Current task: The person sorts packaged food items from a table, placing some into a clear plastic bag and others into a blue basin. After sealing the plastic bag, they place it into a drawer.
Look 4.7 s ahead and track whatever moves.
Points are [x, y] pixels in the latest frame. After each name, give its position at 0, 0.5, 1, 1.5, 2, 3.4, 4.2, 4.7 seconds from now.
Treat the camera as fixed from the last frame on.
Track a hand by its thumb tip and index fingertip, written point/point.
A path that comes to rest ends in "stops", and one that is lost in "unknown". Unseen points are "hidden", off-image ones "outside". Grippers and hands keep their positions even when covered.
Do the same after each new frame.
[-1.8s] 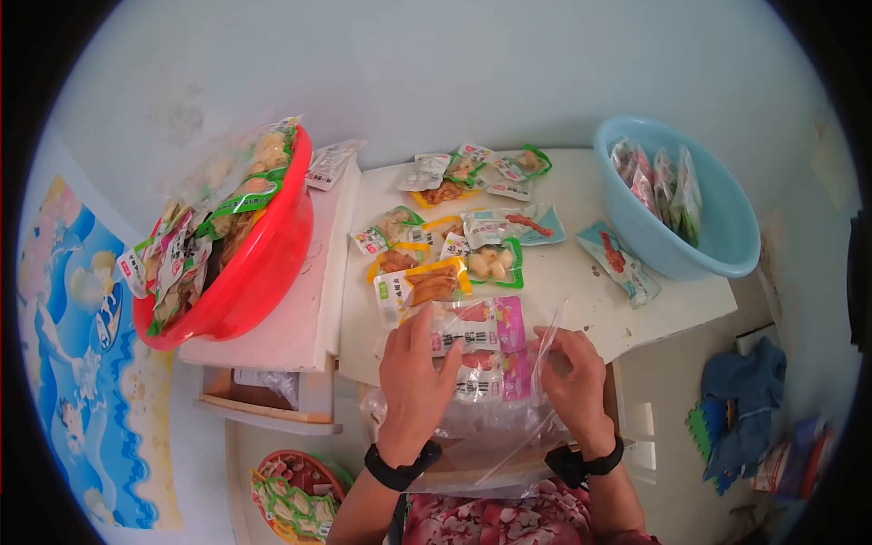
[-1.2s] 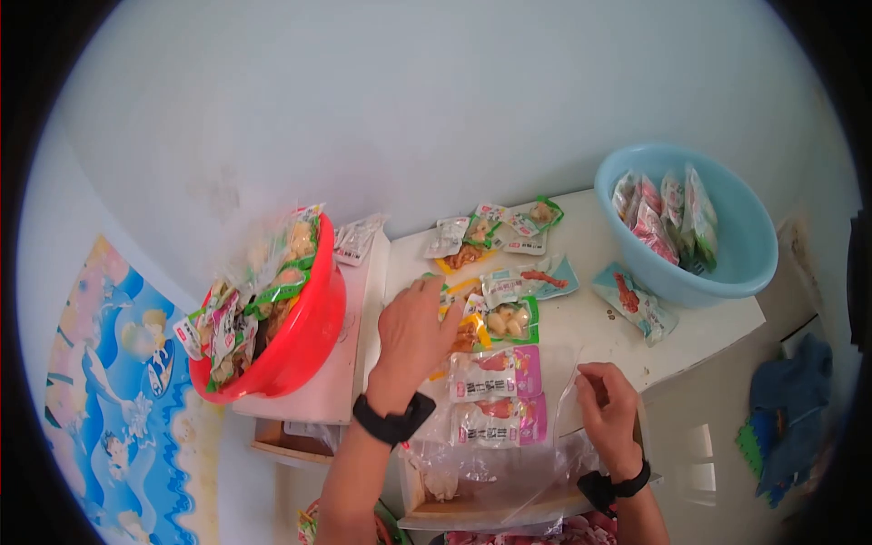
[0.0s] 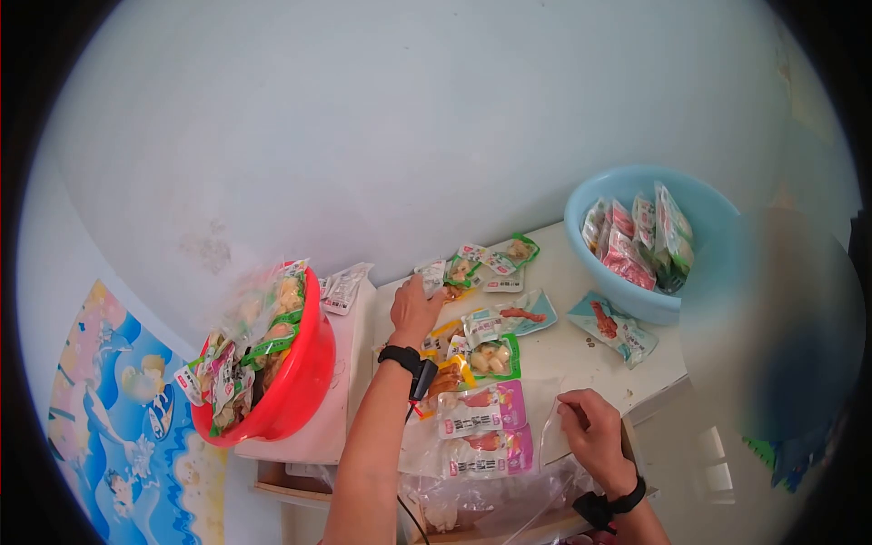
purple and white snack pouch: [432, 278] [418, 271] [488, 345] [514, 458] [491, 463] [515, 490] [524, 513] [532, 501]
left hand: [439, 292]/[420, 281] [416, 284]/[415, 291] [438, 344]/[456, 337] [485, 436]/[496, 434] [508, 488]/[503, 465] [513, 523]/[516, 502] [525, 537]/[526, 519] [531, 531]/[532, 513]
right hand: [563, 412]/[563, 401] [563, 410]/[563, 401] [596, 404]/[592, 394] [529, 497]/[526, 464] [508, 501]/[516, 476] [527, 513]/[527, 480] [527, 527]/[520, 507] [534, 515]/[525, 495]

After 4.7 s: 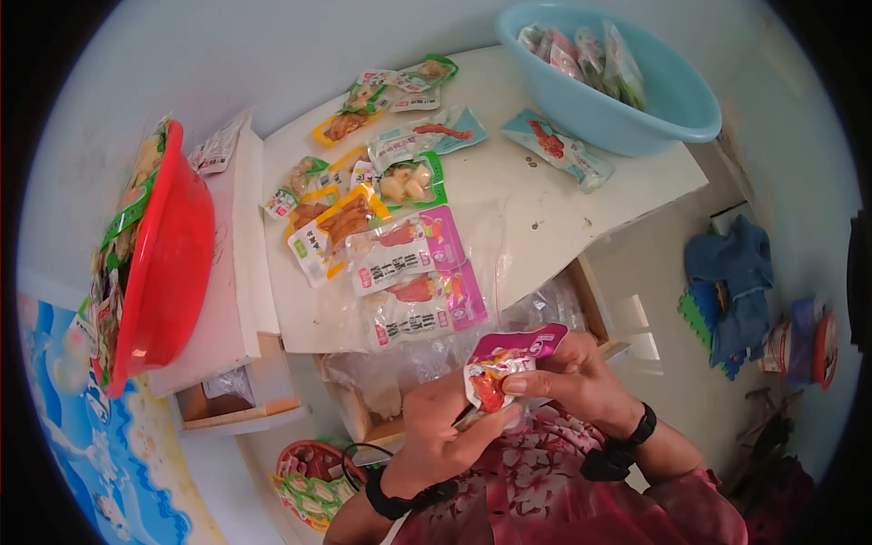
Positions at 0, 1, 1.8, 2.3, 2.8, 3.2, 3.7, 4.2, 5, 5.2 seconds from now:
purple and white snack pouch: [507, 368] [486, 371] [447, 367] [450, 353] [510, 345] [581, 308] [564, 265] [444, 245] [387, 240] [399, 242]
left hand: [509, 411]/[504, 385] [471, 401]/[482, 382] [458, 392]/[445, 371] [459, 383]/[448, 357] [494, 399]/[479, 359] [499, 352]/[464, 300] [484, 294]/[477, 279] [499, 291]/[502, 277] [475, 259]/[471, 247] [435, 181]/[422, 180]
right hand: [511, 388]/[491, 360] [493, 392]/[478, 344] [473, 409]/[467, 358] [472, 394]/[473, 347] [520, 370]/[510, 328] [614, 295]/[597, 283] [596, 264]/[579, 261] [490, 263]/[472, 244] [467, 254]/[459, 240] [530, 225]/[521, 216]

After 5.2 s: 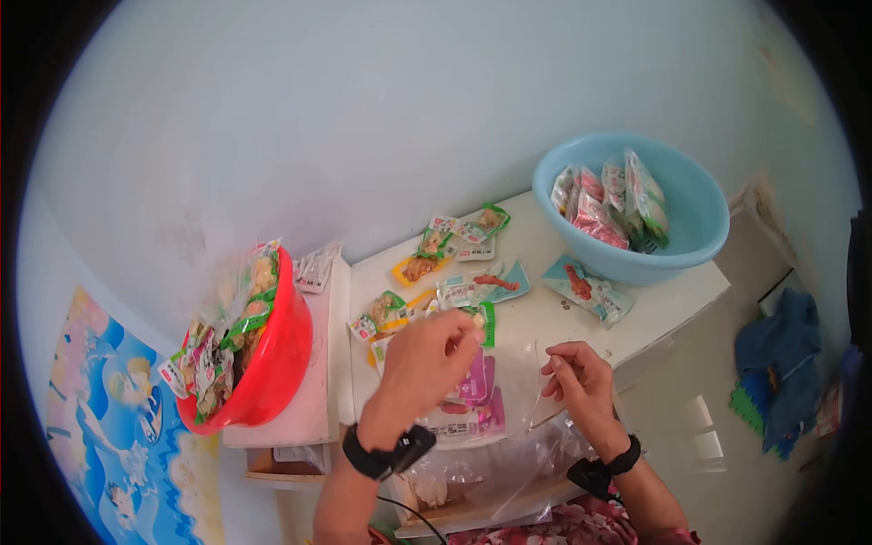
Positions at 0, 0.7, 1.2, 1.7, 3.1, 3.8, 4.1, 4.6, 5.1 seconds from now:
purple and white snack pouch: [476, 249] [478, 244] [482, 223] [517, 420] [523, 502] [547, 446] [530, 495] [526, 440] [584, 409]
left hand: [477, 337]/[469, 335] [466, 258]/[465, 254] [441, 237]/[439, 248] [469, 408]/[458, 414] [518, 512]/[506, 498] [465, 452]/[470, 439] [534, 490]/[536, 465] [502, 448]/[493, 423] [521, 429]/[505, 416]
right hand: [552, 363]/[546, 356] [554, 369]/[545, 359] [554, 360]/[547, 352] [542, 427]/[535, 414] [531, 507]/[530, 482] [596, 424]/[587, 438] [553, 464]/[548, 460] [571, 452]/[568, 436] [619, 410]/[612, 404]

